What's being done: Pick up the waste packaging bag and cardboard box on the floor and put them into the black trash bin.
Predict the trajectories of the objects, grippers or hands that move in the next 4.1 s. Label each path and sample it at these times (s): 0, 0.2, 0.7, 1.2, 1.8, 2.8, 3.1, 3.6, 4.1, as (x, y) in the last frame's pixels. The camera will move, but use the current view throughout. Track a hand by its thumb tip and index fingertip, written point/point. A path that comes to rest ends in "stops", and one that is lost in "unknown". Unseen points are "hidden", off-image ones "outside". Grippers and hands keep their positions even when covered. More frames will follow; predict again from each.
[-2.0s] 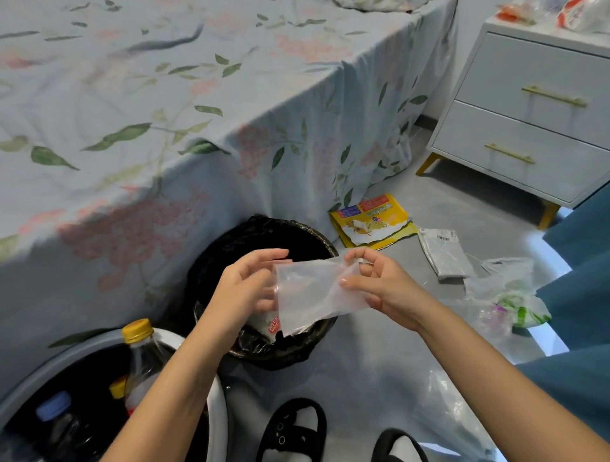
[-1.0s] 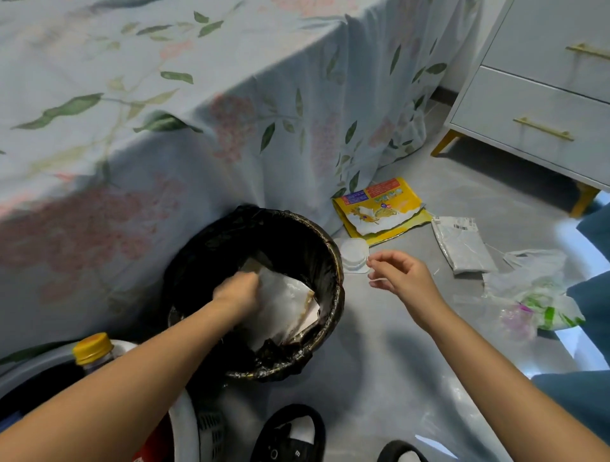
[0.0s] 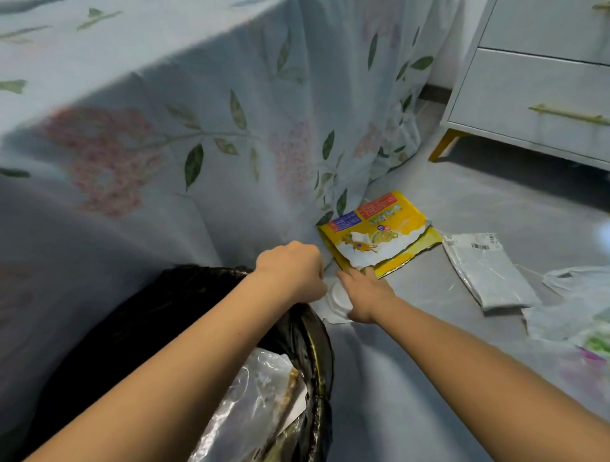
white plastic cup lid packaging: (335, 300) (337, 307) (395, 313) (474, 314) (526, 347) outside outside stops
frosted plastic bag: hidden (533, 369) (533, 369) (533, 369) (533, 369) (533, 369) (533, 369) (518, 390) (489, 332)
left hand: (321, 278)/(318, 272) (319, 265)/(321, 249) (367, 276)/(350, 252) (457, 286)/(435, 290) (485, 327)/(418, 285) (252, 424)/(222, 375) (246, 395)/(222, 350) (283, 316)/(276, 312) (449, 373)/(386, 265)
right hand: (349, 311)/(339, 267) (346, 327)/(336, 277) (381, 342)/(398, 294) (415, 354)/(439, 268) (468, 331)/(419, 303) (477, 394)/(468, 379) (524, 367)/(496, 333) (517, 367)/(519, 371) (486, 312)/(477, 303)

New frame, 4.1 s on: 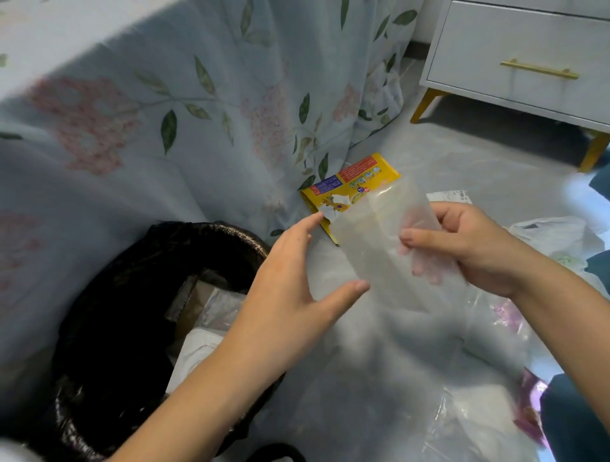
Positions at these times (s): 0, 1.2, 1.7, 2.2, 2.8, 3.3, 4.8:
frosted plastic bag: (396, 250) (336, 281) (318, 290) (324, 305) (212, 304) (225, 320) (215, 311)
clear bags with purple sachet: (500, 322) (500, 322) (500, 322) (500, 322) (500, 322) (500, 322) (456, 307)
left hand: (372, 286)/(331, 208) (326, 246)/(294, 228) (310, 261)/(299, 243) (293, 279)/(313, 265) (220, 288)/(215, 286) (214, 299)/(204, 287) (424, 332)/(394, 302)
right hand: (403, 239)/(401, 235) (359, 279)/(340, 257) (343, 271)/(333, 261) (336, 304)/(325, 284) (323, 282)/(315, 281) (345, 311)/(340, 313) (445, 302)/(447, 300)

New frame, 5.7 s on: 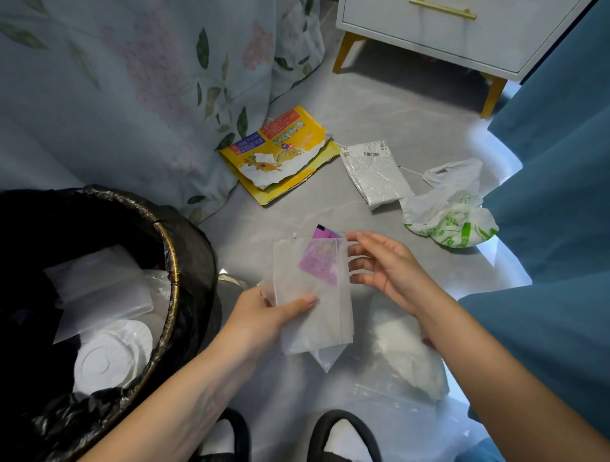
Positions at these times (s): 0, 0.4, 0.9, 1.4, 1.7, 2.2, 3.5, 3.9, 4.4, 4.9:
clear bags with purple sachet: (313, 291) (137, 242) (3, 329) (40, 338) (68, 329) outside stops
clear zip bag with pink wrapper: (405, 354) (405, 354) (405, 355) (344, 340) (312, 313) (264, 306) (147, 301) (160, 306) (140, 296) (133, 317)
left hand: (312, 303)/(310, 291) (156, 265)/(161, 245) (76, 324)/(101, 301) (79, 336)/(79, 323) (89, 326)/(36, 295) (187, 303)/(177, 227) (130, 270)/(189, 251) (156, 311)/(180, 270) (155, 288)/(77, 247) (180, 334)/(165, 300)
right hand: (353, 236)/(341, 239) (370, 285)/(372, 275) (395, 345)/(403, 297) (342, 313)/(361, 310) (310, 283)/(332, 280) (261, 267)/(264, 252) (162, 249)/(138, 199) (181, 224)/(167, 222) (167, 294)/(158, 269) (142, 332)/(143, 289)

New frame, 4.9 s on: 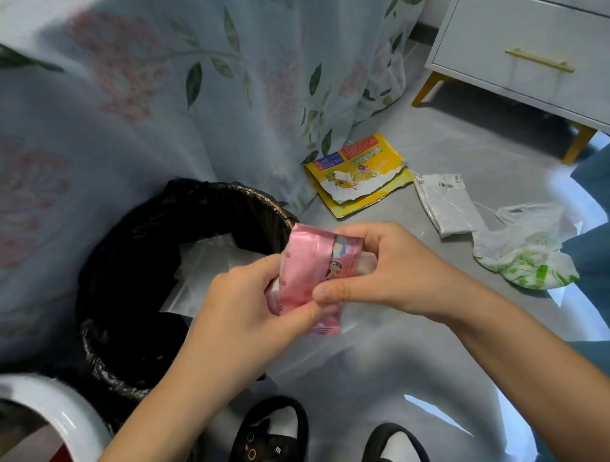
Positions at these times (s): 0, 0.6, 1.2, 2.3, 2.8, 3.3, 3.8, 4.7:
clear zip bag with pink wrapper: (319, 286) (227, 295) (237, 257) stops
white bubble mailer: (448, 204) (448, 204) (448, 204) (455, 201) (425, 207) (438, 237) (464, 273) (352, 271)
left hand: (350, 306)/(325, 280) (232, 301)/(204, 296) (282, 189)/(260, 171) (400, 268)/(388, 260) (396, 275)/(384, 265) (424, 253)/(373, 212) (429, 263)/(414, 240) (393, 322)/(365, 287)
right hand: (314, 301)/(308, 268) (325, 272)/(319, 269) (354, 284)/(347, 281) (442, 252)/(442, 229) (428, 237)/(435, 224) (456, 248)/(470, 226) (536, 215)/(458, 225) (358, 232)/(350, 231)

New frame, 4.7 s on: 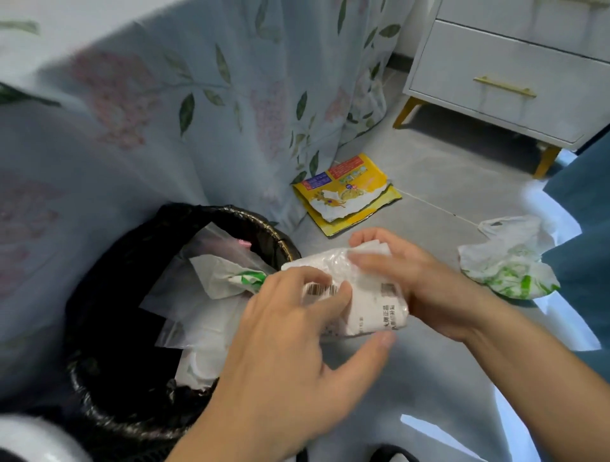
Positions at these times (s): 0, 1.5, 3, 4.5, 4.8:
white bubble mailer: (351, 291) (239, 331) (226, 317) stops
white and green plastic bag: (510, 259) (510, 259) (486, 283) (427, 287) (423, 290)
left hand: (391, 339)/(362, 305) (248, 292)/(234, 265) (406, 308)/(396, 302) (386, 218)/(432, 246) (413, 276)/(412, 267)
right hand: (353, 252)/(344, 251) (280, 314)/(302, 312) (458, 305)/(481, 285) (411, 292)/(414, 260) (427, 320)/(405, 260)

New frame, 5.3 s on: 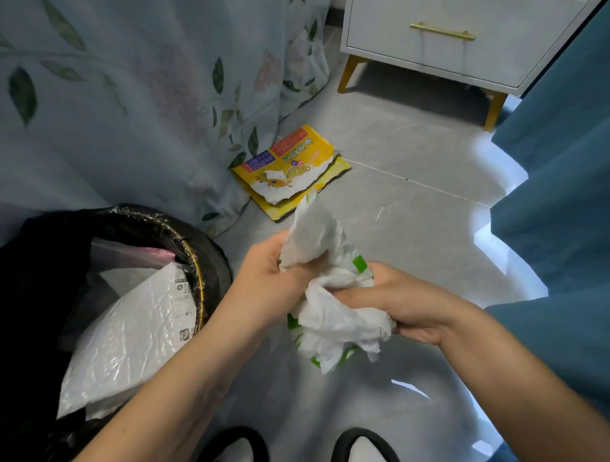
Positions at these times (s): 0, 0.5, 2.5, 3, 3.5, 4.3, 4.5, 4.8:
white and green plastic bag: (329, 291) (339, 282) (180, 346) hidden hidden hidden hidden hidden
torn yellow cardboard box: (290, 171) (290, 171) (290, 171) (295, 169) (302, 164) (315, 161) (319, 178) (362, 196)
left hand: (333, 258)/(338, 250) (354, 331)/(362, 263) (299, 189)/(291, 186) (284, 188)/(276, 183) (292, 181)/(280, 182) (302, 174)/(287, 181) (316, 176)/(300, 174) (361, 198)/(365, 185)
right hand: (320, 307)/(308, 294) (328, 248)/(308, 256) (322, 303)/(318, 287) (349, 311)/(341, 297) (353, 302)/(343, 289) (366, 295)/(355, 287) (355, 278)/(356, 271) (431, 201)/(428, 177)

